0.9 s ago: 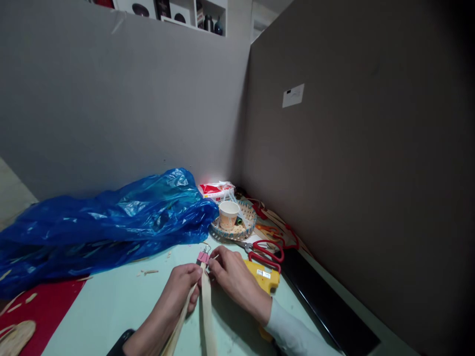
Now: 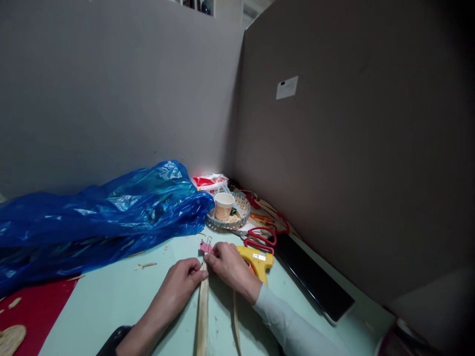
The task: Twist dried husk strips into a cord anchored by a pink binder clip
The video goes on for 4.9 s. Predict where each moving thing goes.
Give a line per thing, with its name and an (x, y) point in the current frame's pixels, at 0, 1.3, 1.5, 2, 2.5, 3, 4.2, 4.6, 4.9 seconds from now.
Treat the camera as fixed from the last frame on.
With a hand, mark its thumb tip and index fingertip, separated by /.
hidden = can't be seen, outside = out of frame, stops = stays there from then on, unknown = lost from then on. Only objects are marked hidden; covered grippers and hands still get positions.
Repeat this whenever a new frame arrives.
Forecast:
pink binder clip: (206, 247) (207, 246) (206, 247) (205, 247) (206, 248) (202, 246) (218, 233) stops
bunch of narrow husk strips: (203, 302) (205, 295) (224, 291) (204, 257) (204, 258) (191, 293) (206, 274) (212, 283) (214, 285)
left hand: (207, 271)/(196, 279) (212, 269)/(211, 267) (205, 265)/(202, 271) (208, 258)/(201, 265) (206, 260)/(199, 267) (208, 258)/(200, 269) unknown
right hand: (209, 254)/(212, 263) (211, 256)/(211, 264) (212, 256)/(211, 264) (213, 272)/(206, 260) (202, 286)/(197, 269) (208, 256)/(209, 264) (220, 240)/(216, 246) (214, 246)/(225, 253) (212, 246)/(224, 250)

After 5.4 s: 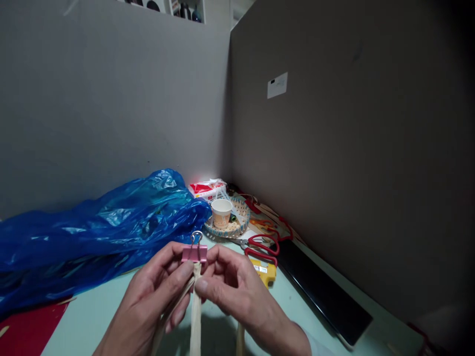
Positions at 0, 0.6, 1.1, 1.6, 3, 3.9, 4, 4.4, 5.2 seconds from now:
pink binder clip: (194, 254) (189, 257) (191, 254) (208, 240) (197, 249) (212, 259) (210, 265) (201, 292) hidden
bunch of narrow husk strips: (196, 311) (198, 306) (197, 320) (206, 299) (185, 297) outside outside outside outside
left hand: (204, 261)/(204, 249) (200, 256)/(195, 256) (198, 257)/(196, 257) (207, 264)/(200, 276) (204, 260)/(209, 269) (185, 324)/outside (174, 325)/(178, 332) (179, 325)/(170, 336) (181, 320)/(181, 324)
right hand: (191, 286)/(203, 277) (198, 289)/(197, 289) (192, 286)/(199, 291) (205, 260)/(213, 270) (209, 251)/(210, 256) (203, 270)/(201, 280) (197, 286)/(203, 291) (193, 298)/(190, 295) (184, 323)/(198, 337)

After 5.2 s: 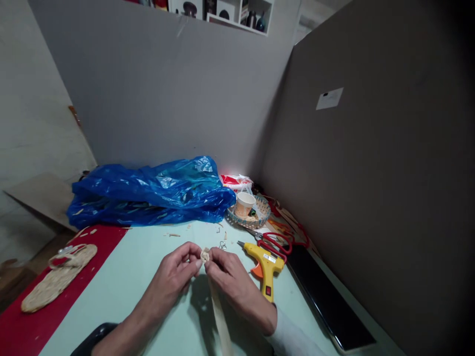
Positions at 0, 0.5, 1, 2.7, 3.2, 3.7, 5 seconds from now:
bunch of narrow husk strips: (215, 299) (231, 296) (204, 319) (208, 272) (269, 251) (296, 239) hidden
left hand: (206, 256)/(204, 262) (176, 248)/(174, 250) (196, 266)/(193, 270) (210, 279)/(205, 298) unknown
right hand: (207, 262)/(214, 274) (207, 271)/(222, 278) (196, 275)/(204, 298) (209, 254)/(215, 263) (278, 198)/(278, 212) (274, 200)/(271, 204) unknown

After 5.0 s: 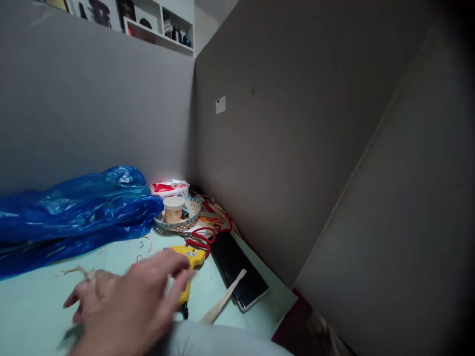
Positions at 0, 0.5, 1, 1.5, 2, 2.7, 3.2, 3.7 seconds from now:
bunch of narrow husk strips: hidden hidden (117, 242) (52, 320) (53, 324) (33, 334) (45, 319) (39, 325)
single narrow husk strip: (224, 299) (188, 256) (236, 235) stops

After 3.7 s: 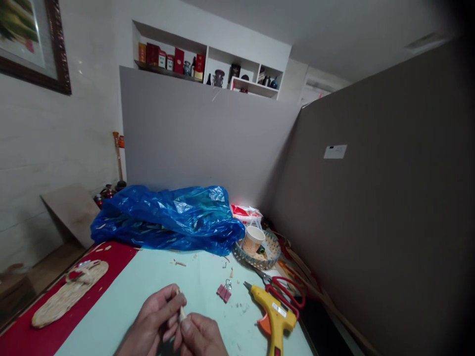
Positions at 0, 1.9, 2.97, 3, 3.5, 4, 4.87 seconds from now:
bunch of narrow husk strips: (182, 311) (196, 289) (194, 254) (194, 252) (167, 227) (165, 225) (182, 212)
left hand: (189, 288)/(179, 306) (197, 256)/(194, 266) unknown
right hand: (184, 314)/(176, 345) (193, 295)/(187, 320) (203, 242)/(203, 255) (202, 236)/(202, 250) (207, 220)/(199, 212) (200, 222)/(197, 222) (220, 216)/(216, 216)

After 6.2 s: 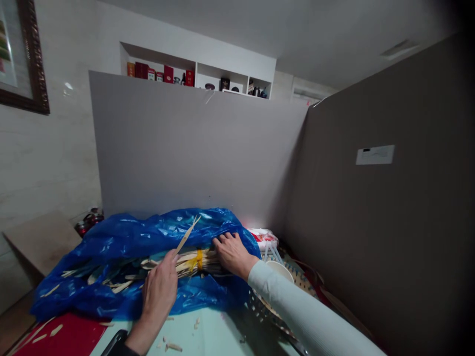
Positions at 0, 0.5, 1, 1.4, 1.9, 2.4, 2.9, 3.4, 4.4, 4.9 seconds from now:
bunch of narrow husk strips: (185, 238) (185, 242) (185, 243) (208, 251) (212, 253) (228, 248) (230, 276) (198, 235) (194, 233) (183, 228)
wide husk strip: hidden hidden hidden hidden (230, 265) outside (223, 352) (207, 287) (197, 281) (197, 281)
left hand: (173, 256)/(179, 253) (172, 262)/(177, 260) (171, 261)/(177, 259) (187, 265)/(196, 255) (193, 272)/(199, 262) (229, 275)/(228, 286) (256, 305)/(248, 309) (196, 261)/(196, 264) (187, 251)/(188, 236) (186, 239)/(188, 230)
right hand: (220, 249)/(217, 245) (226, 247)/(222, 246) (228, 256)/(227, 253) (223, 261)/(222, 262) (249, 260)/(247, 270) (255, 325)/(266, 319) (252, 301)/(266, 305) (239, 284)/(239, 281) (226, 271)/(220, 272) (223, 260)/(218, 259)

